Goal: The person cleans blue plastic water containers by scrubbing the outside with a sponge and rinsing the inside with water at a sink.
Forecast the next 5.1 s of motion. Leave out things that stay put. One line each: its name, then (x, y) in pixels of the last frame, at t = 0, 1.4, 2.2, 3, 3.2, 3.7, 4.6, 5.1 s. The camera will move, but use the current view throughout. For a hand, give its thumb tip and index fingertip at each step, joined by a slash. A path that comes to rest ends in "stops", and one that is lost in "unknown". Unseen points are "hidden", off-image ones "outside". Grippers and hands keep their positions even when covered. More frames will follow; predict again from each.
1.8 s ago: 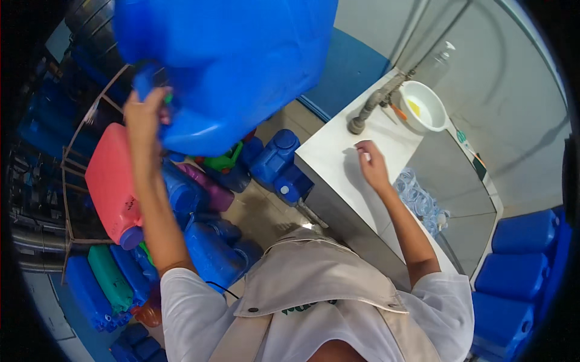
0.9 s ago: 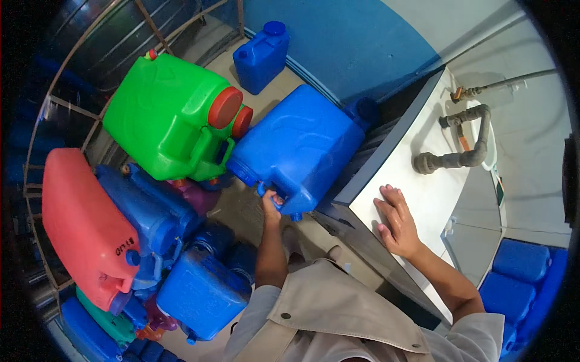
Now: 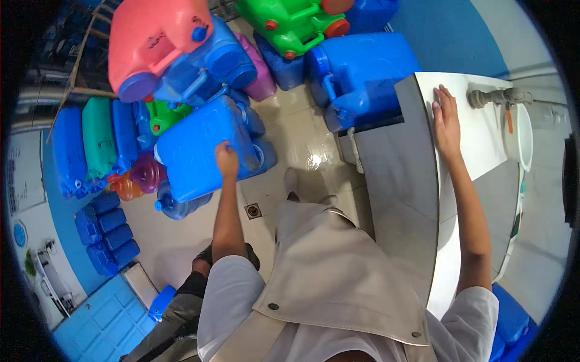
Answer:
blue plastic water container: (203, 149) (218, 129) (500, 282) (491, 246) (487, 237) (487, 237) (472, 224) (473, 225)
round blue screw lid: hidden (85, 83) (512, 295) (487, 266) (485, 254) (490, 255) (483, 244) (485, 248)
clear printed plastic seal strip: hidden (81, 82) (501, 293) (475, 277) (479, 267) (475, 263) (468, 256) (471, 256)
left hand: (228, 149)/(226, 143) (108, 141)/(106, 134) (510, 278)/(518, 267) (486, 273)/(502, 264) (484, 266)/(497, 256) (489, 249)/(498, 242) (480, 234)/(486, 219) (494, 236)/(501, 224)
right hand: (437, 103)/(437, 89) (445, 119)/(452, 106) (477, 315)/(481, 309) (493, 268)/(496, 262) (501, 248)/(501, 242) (495, 259)/(504, 253) (497, 249)/(503, 242) (491, 254)/(497, 247)

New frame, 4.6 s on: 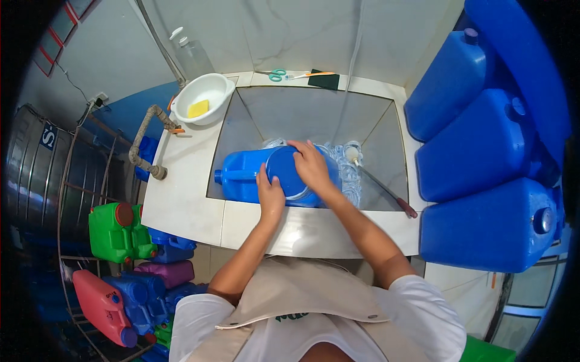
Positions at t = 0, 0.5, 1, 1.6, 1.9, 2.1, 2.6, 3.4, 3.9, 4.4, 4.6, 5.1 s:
round blue screw lid: (289, 171) (288, 173) (292, 177) (292, 177) (269, 155) (258, 145) (254, 125) (239, 119) (225, 145) (225, 133) (241, 127) (236, 125)
clear printed plastic seal strip: (295, 196) (286, 199) (312, 184) (275, 157) (245, 133) (239, 127) (244, 105) (287, 105) hidden hidden hidden hidden
yellow and green sponge: (198, 109) (198, 109) (198, 109) (198, 109) (198, 109) (198, 109) (198, 109) (198, 109) (199, 110) (213, 90) (209, 123) (233, 103)
left hand: (273, 177)/(263, 165) (275, 159)/(267, 145) (281, 185)/(276, 179) (277, 180)/(271, 166) (250, 149)/(249, 142) (252, 133)/(249, 122) (254, 112)/(250, 103) (228, 129)/(224, 119) (205, 141)/(213, 134) (200, 126)/(217, 119) (213, 119)/(232, 111) (210, 116)/(229, 110)
right hand: (299, 148)/(296, 135) (297, 164)/(296, 150) (279, 153)/(268, 152) (284, 148)/(282, 144) (260, 132)/(252, 125) (258, 123)/(252, 110) (258, 104)/(258, 95) (319, 86)/(322, 85) (203, 116)/(198, 113) (211, 99)/(217, 97) (221, 122)/(222, 116) (232, 114)/(232, 108)

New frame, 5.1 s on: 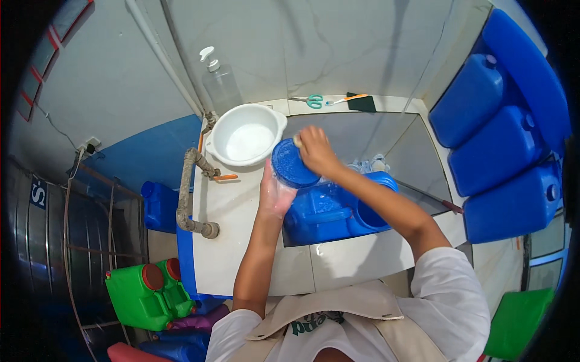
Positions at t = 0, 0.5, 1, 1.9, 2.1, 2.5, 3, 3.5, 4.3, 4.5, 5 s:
blue plastic water container: (337, 211) (337, 211) (341, 205) (349, 173) (348, 171) (337, 171) (322, 183) (321, 184) (340, 176) (348, 176) (342, 178)
round blue screw lid: (295, 163) (240, 208) (243, 197) stops
yellow and green sponge: (298, 140) (246, 135) (361, 151) (366, 132) (366, 135) (331, 182) (355, 185) (360, 190) (346, 128) (356, 127) (357, 122)
left hand: (272, 157)/(290, 148) (264, 219)/(256, 206) (332, 217)/(327, 204) (344, 161)/(327, 163) (345, 157)/(330, 162) (318, 160)/(306, 169) (293, 174)/(284, 187) (292, 176)/(282, 190) (320, 167)/(310, 180) (338, 168)/(326, 175) (330, 156)/(318, 146)
right hand: (296, 152)/(293, 145) (246, 143)/(243, 134) (352, 158)/(352, 155) (362, 138)/(360, 131) (362, 140)/(361, 133) (336, 192)/(330, 187) (347, 194)/(344, 189) (350, 197)/(351, 185) (341, 144)/(338, 132) (352, 127)/(344, 132) (349, 131)/(349, 124)

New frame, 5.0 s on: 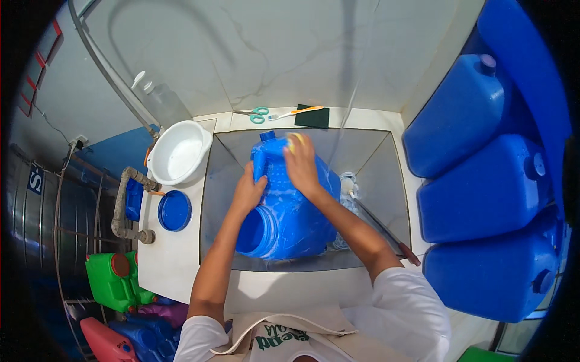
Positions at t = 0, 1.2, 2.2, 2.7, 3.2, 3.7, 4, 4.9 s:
blue plastic water container: (288, 199) (276, 199) (334, 192) (321, 199) (313, 238) (303, 242) (296, 251) (288, 223)
yellow and green sponge: (293, 142) (302, 190) (389, 144) hidden hidden hidden hidden hidden
left hand: (264, 178)/(256, 164) (246, 173)/(241, 168) (326, 171)/(303, 163) (327, 194)/(320, 185) (314, 247)/(312, 238) (306, 282)/(305, 281) (304, 288)/(297, 287) (295, 236)/(290, 227)
right hand: (289, 151)/(293, 141) (296, 204)/(298, 186) (372, 151)/(371, 146) (344, 165)/(346, 166) (338, 216)/(326, 226) (306, 217)/(299, 224) (298, 164)/(301, 163) (337, 213)/(340, 206)

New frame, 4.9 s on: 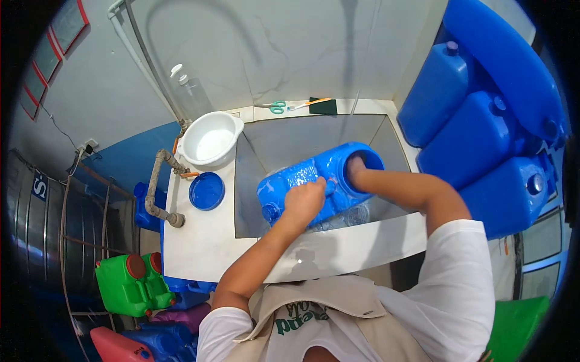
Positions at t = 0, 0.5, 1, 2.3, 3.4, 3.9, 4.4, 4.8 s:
blue plastic water container: (315, 186) (320, 177) (333, 164) (333, 164) (349, 160) (321, 167) (308, 188) (304, 192)
yellow and green sponge: hidden (269, 126) (216, 132) stops
teal-handled scissors: (275, 107) (275, 107) (275, 107) (275, 107) (275, 107) (275, 107) (273, 107) (264, 114)
left hand: (322, 196)/(317, 189) (318, 168)/(310, 161) (328, 149)/(315, 148) (327, 149)/(314, 148) (354, 123)/(352, 115) (298, 156)/(293, 155) (278, 197)/(270, 193) (275, 205)/(268, 202)
right hand: (349, 184)/(350, 179) (272, 120)/(276, 117) (347, 100)/(343, 103) (341, 99)/(336, 102) (346, 99)/(342, 105) (344, 103)/(342, 109) (282, 110)/(282, 112) (272, 113)/(272, 112)

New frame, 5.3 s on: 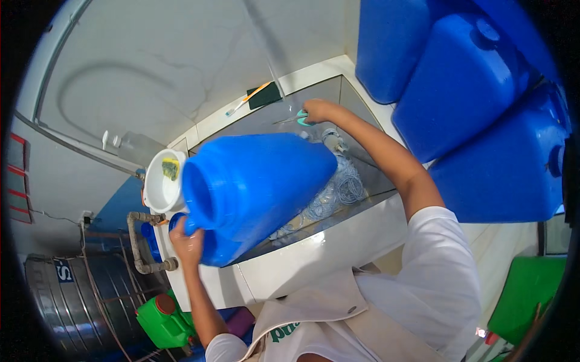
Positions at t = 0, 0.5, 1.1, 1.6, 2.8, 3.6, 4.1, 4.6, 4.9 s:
blue plastic water container: (254, 192) (216, 206) (217, 209) (232, 213) (296, 154) (290, 161) (299, 152) (298, 165) (231, 166)
teal-handled scissors: (298, 118) (307, 128) (301, 151) (309, 139) (305, 71) hidden hidden (294, 78) hidden
left hand: (199, 225)/(195, 218) (144, 241)/(144, 236) (147, 238)/(145, 235) (167, 242)/(161, 239) (282, 146)/(268, 148) (286, 132)/(272, 133) (300, 111)/(292, 107) (257, 176)/(260, 172) (216, 204)/(226, 203)
right hand: (304, 124)/(308, 118) (320, 131)/(313, 117) (310, 145)/(308, 139) (303, 143)/(309, 147) (304, 76)/(305, 77) (271, 87)/(264, 92) (270, 79)/(265, 84) (288, 137)/(280, 112) (222, 94)/(226, 65)

